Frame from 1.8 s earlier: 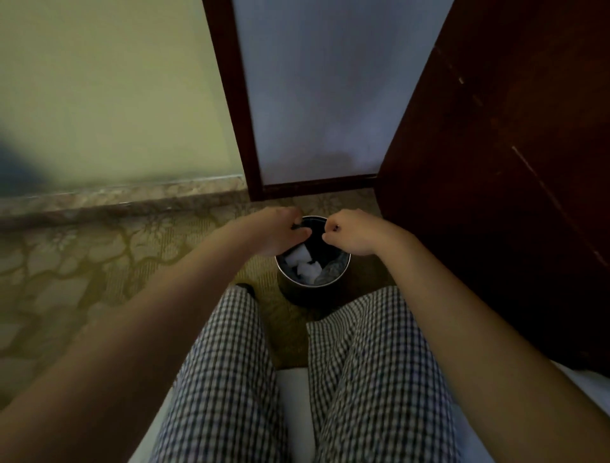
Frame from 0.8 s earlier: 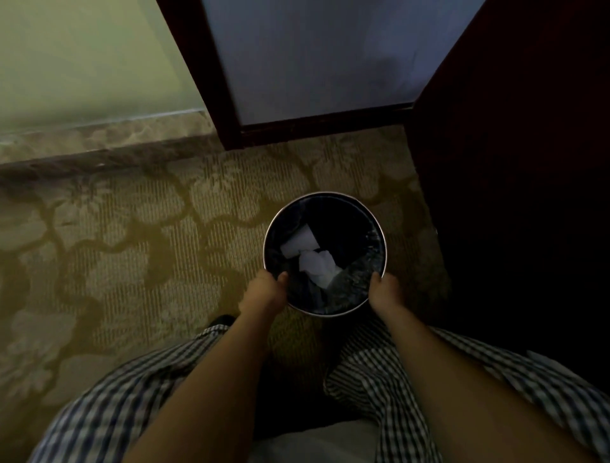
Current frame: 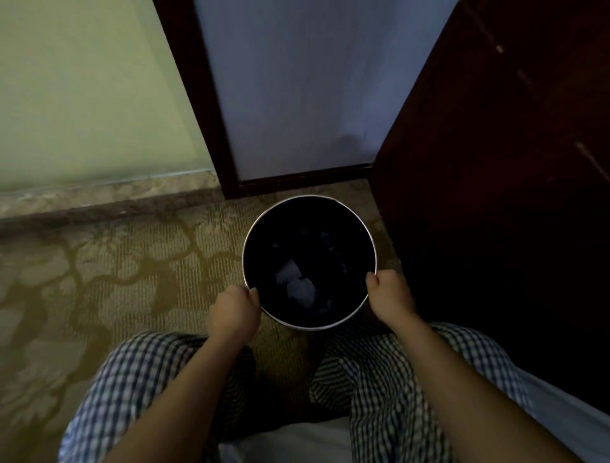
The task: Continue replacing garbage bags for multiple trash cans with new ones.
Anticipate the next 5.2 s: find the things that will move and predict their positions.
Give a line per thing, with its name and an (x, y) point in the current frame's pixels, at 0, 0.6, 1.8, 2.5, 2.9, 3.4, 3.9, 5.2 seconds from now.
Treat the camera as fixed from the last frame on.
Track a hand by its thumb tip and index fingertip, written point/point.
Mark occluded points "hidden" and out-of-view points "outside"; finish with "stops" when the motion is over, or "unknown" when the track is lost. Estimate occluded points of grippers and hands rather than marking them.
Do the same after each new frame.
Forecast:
black trash can outer sleeve with silver rim: (310, 263) (276, 241) (220, 211) stops
left hand: (252, 287)/(251, 307) (165, 287)/(191, 307) (183, 227)/(185, 230) (221, 236)/(229, 246) (234, 269)/(239, 278) (250, 269)/(270, 279) (260, 266)/(263, 279) (288, 250)/(300, 275)
right hand: (370, 272)/(371, 289) (361, 253)/(369, 291) (251, 204)/(255, 212) (307, 206)/(308, 209) (361, 245)/(363, 251) (351, 257)/(346, 276) (349, 265)/(345, 275) (320, 267)/(315, 254)

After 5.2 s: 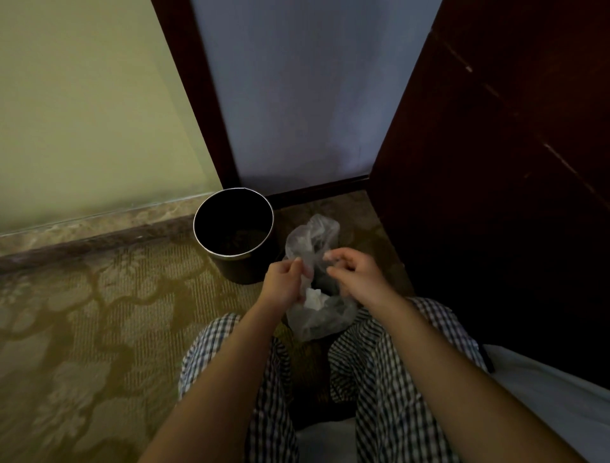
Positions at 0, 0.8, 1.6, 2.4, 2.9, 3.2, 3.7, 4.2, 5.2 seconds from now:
clear garbage bag with paper cups and tissue: (315, 284) (314, 283) (316, 276) (318, 276) (317, 282) (328, 278) (317, 272) (319, 284) (303, 284)
left hand: (298, 256)/(310, 276) (311, 251)/(313, 275) (277, 256)/(279, 268) (302, 268)/(306, 280) (296, 258)/(291, 264) (296, 290)/(291, 291) (240, 261)/(240, 258) (294, 243)/(313, 268) (304, 248)/(301, 246)
right hand: (327, 268)/(322, 258) (348, 244)/(341, 243) (364, 253)/(354, 235) (323, 279)/(319, 241) (334, 248)/(340, 267) (363, 228)/(356, 247) (389, 224)/(382, 238) (321, 249)/(314, 236) (303, 215)/(299, 213)

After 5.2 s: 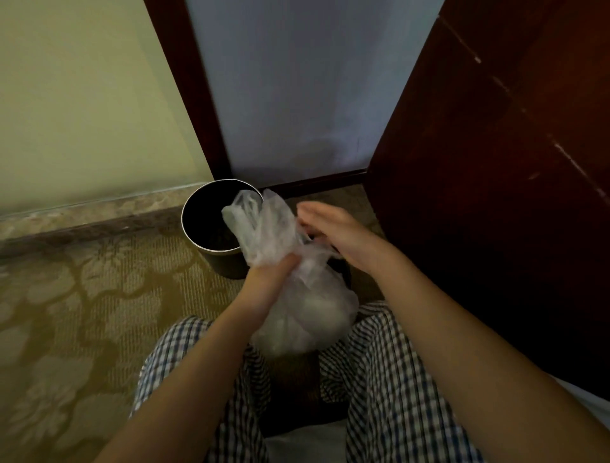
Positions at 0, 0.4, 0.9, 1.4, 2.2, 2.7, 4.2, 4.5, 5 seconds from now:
clear garbage bag with paper cups and tissue: (295, 286) (280, 276) (325, 257) (305, 269) (295, 279) (314, 279) (290, 283) (307, 292) (333, 277)
left hand: (297, 249)/(295, 246) (265, 228)/(286, 234) (324, 302)/(300, 245) (319, 264)/(319, 254) (299, 250)/(300, 258) (330, 287)/(330, 271) (268, 226)/(277, 234) (240, 237)/(233, 244) (245, 252)/(250, 255)
right hand: (297, 214)/(293, 211) (268, 286)/(271, 274) (334, 220)/(325, 235) (296, 223)/(283, 228) (278, 294)/(272, 289) (298, 267)/(295, 273) (289, 262)/(275, 257) (313, 250)/(314, 258) (342, 237)/(340, 245)

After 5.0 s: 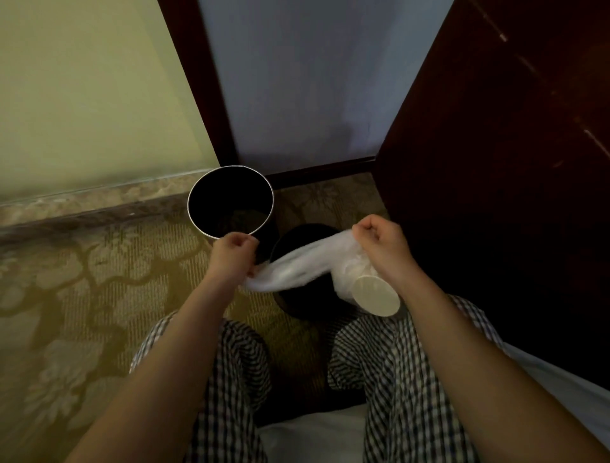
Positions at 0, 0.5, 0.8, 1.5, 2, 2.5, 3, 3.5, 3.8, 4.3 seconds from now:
clear garbage bag with paper cups and tissue: (343, 267) (323, 284) (332, 268) (275, 243) (323, 239) (314, 283) (284, 316) (288, 313) (298, 305) (315, 296)
left hand: (253, 240)/(258, 243) (306, 267)/(306, 263) (302, 254)/(305, 261) (322, 271)/(324, 259) (314, 254)/(304, 275) (315, 276)/(316, 267) (303, 258)/(305, 266) (319, 271)/(319, 275) (309, 257)/(311, 268) (314, 249)/(324, 261)
right hand: (354, 226)/(352, 235) (317, 251)/(311, 241) (325, 255)/(333, 247) (316, 240)/(297, 252) (340, 231)/(342, 240) (316, 300)/(326, 305) (302, 273)/(305, 284) (312, 267)/(296, 258) (318, 253)/(312, 254) (320, 242)/(307, 242)

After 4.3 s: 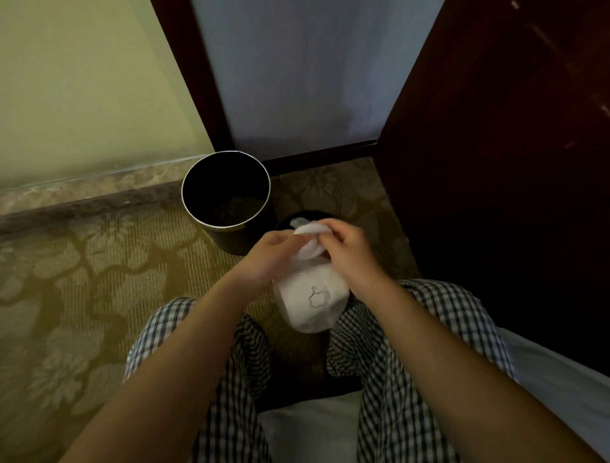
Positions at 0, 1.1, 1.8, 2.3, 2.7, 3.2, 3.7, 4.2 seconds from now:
clear garbage bag with paper cups and tissue: (311, 286) (309, 235) (303, 260) (305, 247) (309, 258) (321, 285) (321, 270) (262, 236)
left hand: (309, 238)/(320, 250) (302, 240)/(315, 252) (297, 258)/(308, 259) (301, 243)/(309, 251) (311, 257)/(310, 264) (286, 241)/(288, 265) (254, 262)/(264, 265) (208, 248)/(218, 250)
right hand: (316, 230)/(302, 231) (292, 252)/(293, 260) (314, 235)/(308, 232) (296, 249)/(289, 254) (315, 231)/(303, 236) (305, 250)/(308, 250) (311, 246)/(305, 246) (254, 214)/(246, 214)

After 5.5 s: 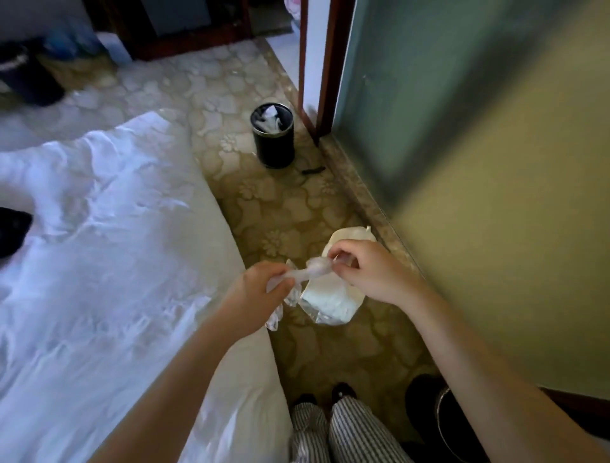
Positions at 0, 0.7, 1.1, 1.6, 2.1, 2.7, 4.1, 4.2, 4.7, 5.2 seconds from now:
clear garbage bag with paper cups and tissue: (332, 284) (243, 48) outside outside outside outside outside outside hidden hidden
left hand: (290, 271)/(292, 264) (191, 30)/(195, 36) outside outside outside outside outside outside outside outside
right hand: (330, 262)/(321, 258) (227, 17)/(224, 21) outside outside outside outside outside outside outside outside

